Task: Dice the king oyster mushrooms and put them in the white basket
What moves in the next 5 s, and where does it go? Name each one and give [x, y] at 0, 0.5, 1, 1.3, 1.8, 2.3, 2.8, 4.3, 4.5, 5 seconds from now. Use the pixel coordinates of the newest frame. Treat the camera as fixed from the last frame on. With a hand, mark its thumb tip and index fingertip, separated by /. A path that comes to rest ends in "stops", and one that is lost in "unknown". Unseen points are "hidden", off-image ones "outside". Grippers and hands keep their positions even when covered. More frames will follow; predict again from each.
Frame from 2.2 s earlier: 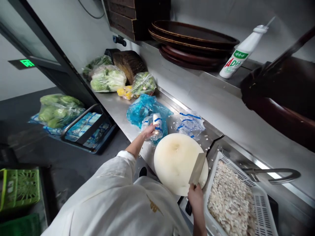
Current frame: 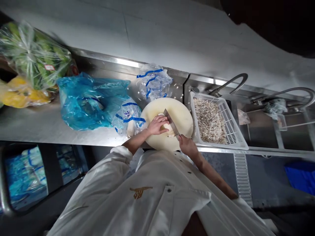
steel cleaver with black handle: [172, 123] [169, 119] [166, 116] [170, 120] [166, 120] [169, 124] [164, 119] [183, 121] [184, 122] [178, 118]
king oyster mushroom: [166, 124] [167, 125] [166, 125] [165, 126] [165, 126] [164, 125] [164, 125] [176, 125] stops
left hand: [168, 131]/[169, 123] [168, 130]/[168, 124] [167, 130]/[168, 123] [167, 130]/[168, 124] [167, 130]/[167, 123] [166, 129]/[166, 124] [166, 128]/[166, 124] [171, 128]/[174, 123] stops
right hand: [179, 137]/[180, 139] [176, 133]/[176, 133] [174, 133]/[175, 135] [176, 134]/[178, 133] [172, 133]/[174, 134] [177, 136]/[178, 137] [171, 132]/[172, 134] [189, 136]/[187, 136] [190, 136]/[189, 136] [184, 131]/[183, 131]

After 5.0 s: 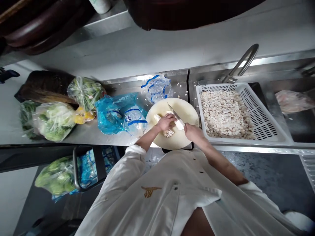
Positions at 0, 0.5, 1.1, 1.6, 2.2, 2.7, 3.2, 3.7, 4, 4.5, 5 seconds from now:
steel cleaver with black handle: [176, 115] [174, 113] [173, 113] [173, 111] [173, 119] [165, 118] [163, 120] [162, 119] [165, 123] [170, 113] [177, 119]
king oyster mushroom: [176, 122] [175, 121] [173, 119] [172, 120] [168, 125] [167, 124] [167, 125] [166, 126] [167, 128] [167, 124] [170, 121]
left hand: [175, 125]/[177, 120] [173, 124]/[176, 121] [172, 123]/[175, 121] [168, 124]/[172, 121] [167, 132]/[168, 125] [167, 131]/[167, 125] [166, 130]/[166, 125] [165, 129]/[166, 126] [165, 129]/[166, 125] [165, 126]/[166, 123] [174, 118]/[174, 118]
right hand: [184, 127]/[185, 127] [182, 126]/[184, 127] [181, 125]/[183, 127] [180, 122]/[181, 124] [180, 131]/[182, 133] [173, 129]/[175, 130] [172, 130]/[175, 131] [170, 129]/[174, 131] [173, 133]/[176, 134] [177, 125]/[179, 130] [184, 128]/[187, 133]

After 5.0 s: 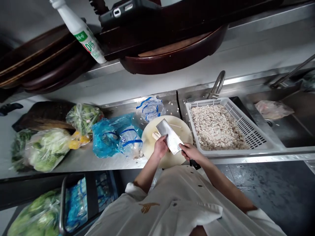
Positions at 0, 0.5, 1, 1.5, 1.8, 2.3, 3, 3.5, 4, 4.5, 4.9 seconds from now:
steel cleaver with black handle: [170, 136] [180, 129] [185, 134] [177, 131] [169, 129] [168, 129] [164, 130] [161, 132] [158, 133] [155, 137] [154, 138]
king oyster mushroom: [163, 138] [167, 136] [167, 133] [166, 135] [166, 135] [165, 136] [162, 138] [161, 139] [159, 140] stops
left hand: [167, 135]/[168, 135] [157, 140]/[155, 142] [170, 141]/[165, 127] [171, 141]/[163, 128] [170, 143]/[164, 129] [167, 144]/[162, 132] [163, 145]/[159, 134] [161, 146]/[157, 135] [159, 146]/[156, 135] [154, 145]/[155, 140] [153, 147]/[155, 143]
right hand: [177, 145]/[180, 149] [187, 143]/[186, 142] [192, 146]/[191, 149] [185, 142]/[187, 145] [179, 138]/[180, 140] [175, 139]/[177, 141] [170, 141]/[173, 141] [168, 143]/[171, 144] [164, 145]/[168, 146] [163, 147]/[166, 148] [160, 148]/[164, 149]

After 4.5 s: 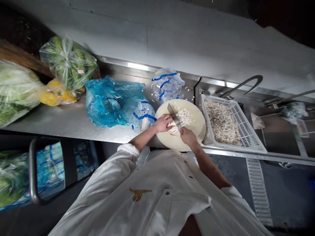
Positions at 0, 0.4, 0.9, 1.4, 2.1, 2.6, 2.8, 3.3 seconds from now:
steel cleaver with black handle: [174, 117] [173, 118] [173, 120] [170, 123] [169, 123] [167, 124] [167, 126] [185, 120]
left hand: [173, 125]/[173, 121] [171, 128]/[172, 123] [170, 129]/[171, 123] [168, 129]/[169, 126] [168, 134]/[169, 131] [168, 135]/[168, 133] [167, 136]/[168, 135] [172, 143]/[174, 129]
right hand: [182, 130]/[183, 131] [180, 130]/[181, 132] [179, 134]/[180, 135] [177, 136]/[178, 136] [176, 135]/[176, 137] [176, 137]/[176, 138] [176, 139]/[176, 140] [191, 135]/[189, 138]

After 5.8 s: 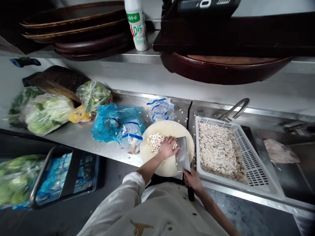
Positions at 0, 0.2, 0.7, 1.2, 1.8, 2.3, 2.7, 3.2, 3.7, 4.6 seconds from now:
steel cleaver with black handle: hidden [174, 156] [185, 151] [196, 146] [167, 144] [172, 143] [169, 139] [244, 148] [262, 151] [187, 144]
king oyster mushroom: [161, 142] [163, 141] [166, 143] [165, 142] [160, 142] [166, 138] [170, 133] [252, 155] hidden hidden
left hand: [178, 146]/[178, 139] [175, 141]/[175, 137] [231, 153]/[233, 150] [182, 158]/[179, 144] [165, 151]/[162, 136] [172, 140]/[172, 131] [172, 133]/[171, 129] [239, 154]/[239, 151] [212, 144]/[213, 142] [170, 137]/[167, 127]

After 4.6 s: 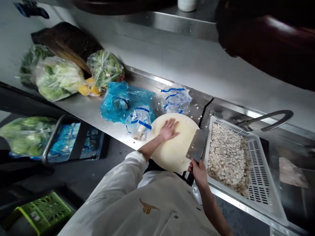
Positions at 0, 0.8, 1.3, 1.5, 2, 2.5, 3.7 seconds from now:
steel cleaver with black handle: [197, 145] [178, 142] outside [289, 165] [185, 147] [182, 144] [185, 139]
left hand: [179, 134]/[178, 122] [181, 139]/[179, 134] [226, 163]/[227, 161] [185, 135]/[184, 133] [142, 133]/[135, 126] [134, 136]/[131, 140] unknown
right hand: [190, 157]/[193, 163] [179, 162]/[180, 163] [287, 188]/[289, 192] [250, 182]/[250, 189] [189, 165]/[188, 166] [184, 161]/[185, 163] [185, 156]/[184, 155]

